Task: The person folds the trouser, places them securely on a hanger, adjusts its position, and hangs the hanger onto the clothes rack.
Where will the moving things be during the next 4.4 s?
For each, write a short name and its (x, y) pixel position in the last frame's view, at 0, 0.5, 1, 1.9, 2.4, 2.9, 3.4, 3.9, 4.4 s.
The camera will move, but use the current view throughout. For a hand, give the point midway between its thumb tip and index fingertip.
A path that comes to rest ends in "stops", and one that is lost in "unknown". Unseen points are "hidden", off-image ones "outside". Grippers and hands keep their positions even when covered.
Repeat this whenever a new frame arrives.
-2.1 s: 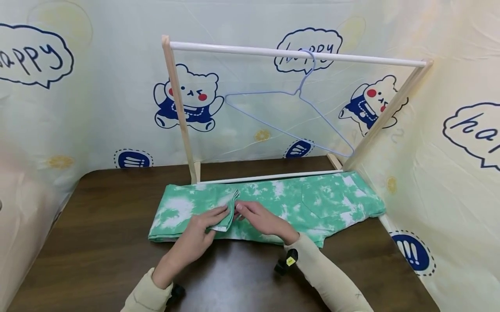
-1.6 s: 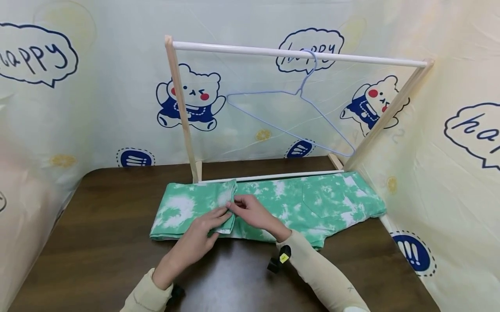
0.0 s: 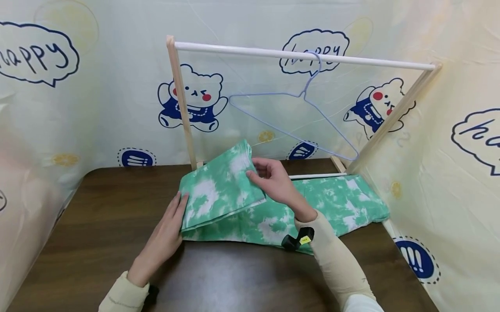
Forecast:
green and white tie-dye trousers: (270, 210) (269, 206) (272, 203) (279, 206) (284, 208) (286, 210) (288, 213) (287, 213) (286, 217)
left hand: (174, 210) (181, 214) (192, 215) (200, 218) (206, 219) (207, 223) (211, 229) (203, 207) (203, 211)
right hand: (238, 167) (255, 166) (271, 172) (295, 176) (307, 178) (310, 185) (314, 200) (315, 213) (313, 215)

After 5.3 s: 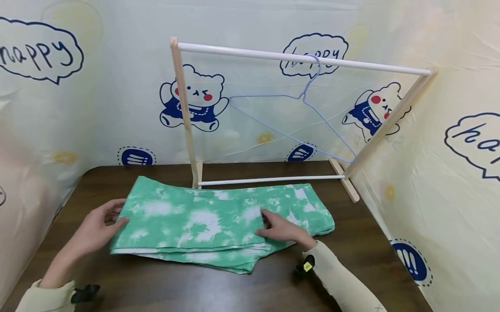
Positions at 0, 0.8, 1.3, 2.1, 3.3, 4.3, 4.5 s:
green and white tie-dye trousers: (223, 223) (217, 223) (219, 223) (223, 219) (237, 218) (240, 220) (242, 221)
left hand: (120, 210) (125, 231) (131, 239) (149, 237) (169, 225) (175, 228) (176, 230)
right hand: (250, 228) (238, 219) (243, 202) (265, 187) (293, 181) (307, 195) (309, 195)

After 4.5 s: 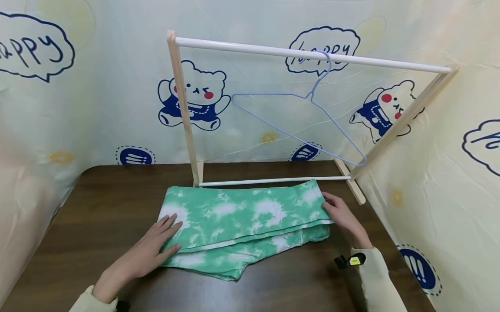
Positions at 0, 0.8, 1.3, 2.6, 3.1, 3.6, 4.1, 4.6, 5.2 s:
green and white tie-dye trousers: (244, 225) (241, 227) (240, 227) (231, 228) stops
left hand: (175, 235) (177, 244) (169, 251) (162, 254) (164, 240) (166, 224) (163, 232) (164, 232) (167, 231)
right hand: (314, 198) (311, 208) (312, 206) (285, 214) unknown

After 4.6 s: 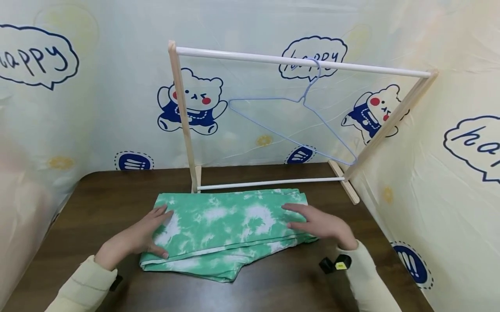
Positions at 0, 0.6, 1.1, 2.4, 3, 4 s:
light blue wire hanger: (298, 120) (298, 120) (270, 122) (232, 125) (233, 184) (225, 215)
right hand: (278, 215) (322, 135) (287, 147) (232, 120) (226, 181) (230, 196)

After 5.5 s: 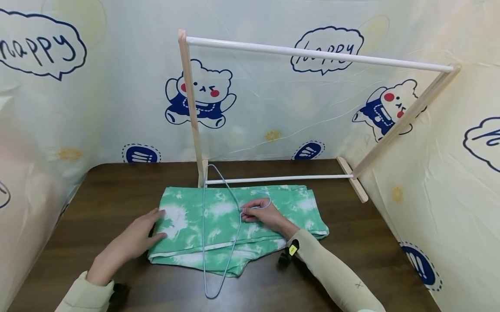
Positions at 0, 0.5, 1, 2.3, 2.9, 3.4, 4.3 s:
green and white tie-dye trousers: (236, 225) (236, 225) (236, 225) (248, 226) (253, 227) stops
left hand: (157, 225) (145, 220) (152, 222) (190, 213) (214, 230) (201, 218) (212, 224)

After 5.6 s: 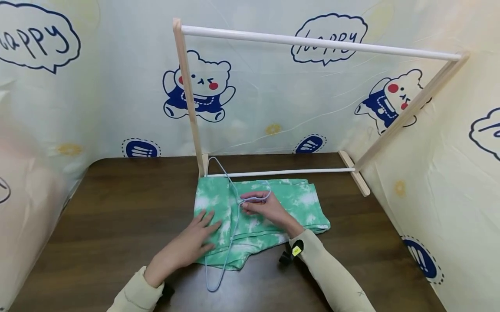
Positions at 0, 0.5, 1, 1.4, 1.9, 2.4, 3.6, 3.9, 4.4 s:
green and white tie-dye trousers: (254, 221) (252, 222) (252, 222) (250, 215) (250, 214) (243, 213) (234, 194) (240, 196) (247, 200)
light blue wire hanger: (231, 215) (208, 215) (184, 219) (182, 220) (183, 222) (189, 219) (187, 215) stops
left hand: (210, 233) (197, 208) (179, 204) (175, 205) (175, 206) (178, 201) (178, 198) (174, 197) (172, 195)
right hand: (234, 202) (209, 204) (216, 198) (210, 207) (200, 207) (209, 190) (220, 164) (237, 169) (271, 183)

